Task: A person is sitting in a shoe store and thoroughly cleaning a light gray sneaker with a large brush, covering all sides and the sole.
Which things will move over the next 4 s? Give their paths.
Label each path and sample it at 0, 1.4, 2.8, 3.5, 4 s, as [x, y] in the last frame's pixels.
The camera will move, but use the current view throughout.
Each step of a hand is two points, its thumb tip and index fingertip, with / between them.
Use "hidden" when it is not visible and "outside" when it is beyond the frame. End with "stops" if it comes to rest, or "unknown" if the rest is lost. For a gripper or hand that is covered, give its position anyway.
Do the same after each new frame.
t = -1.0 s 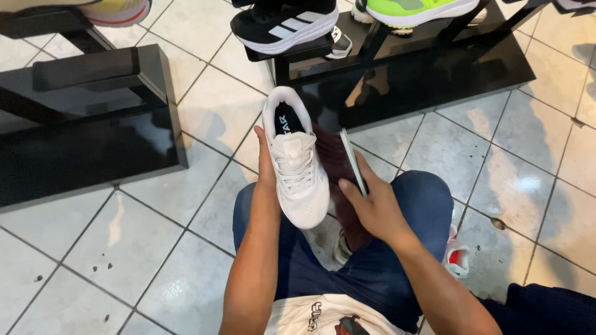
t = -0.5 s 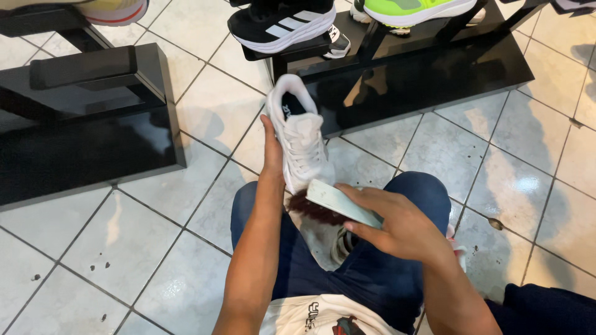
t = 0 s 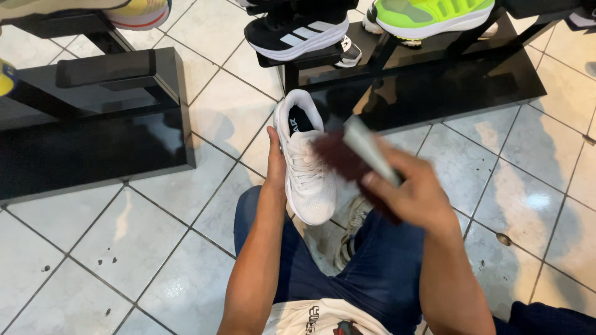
light gray sneaker: [304, 160] [312, 145] [311, 137] [313, 136] [314, 145]
large brush with maroon bristles: [363, 163] [333, 127] [379, 99] [320, 177] [315, 137]
left hand: [273, 129]/[310, 129] [284, 109]/[318, 119] [282, 112]/[300, 110] [294, 126]/[300, 112] [296, 128]/[298, 118]
right hand: [368, 183]/[372, 150] [355, 136]/[349, 117] [390, 132]/[394, 94] [345, 204]/[327, 164] [342, 172]/[332, 135]

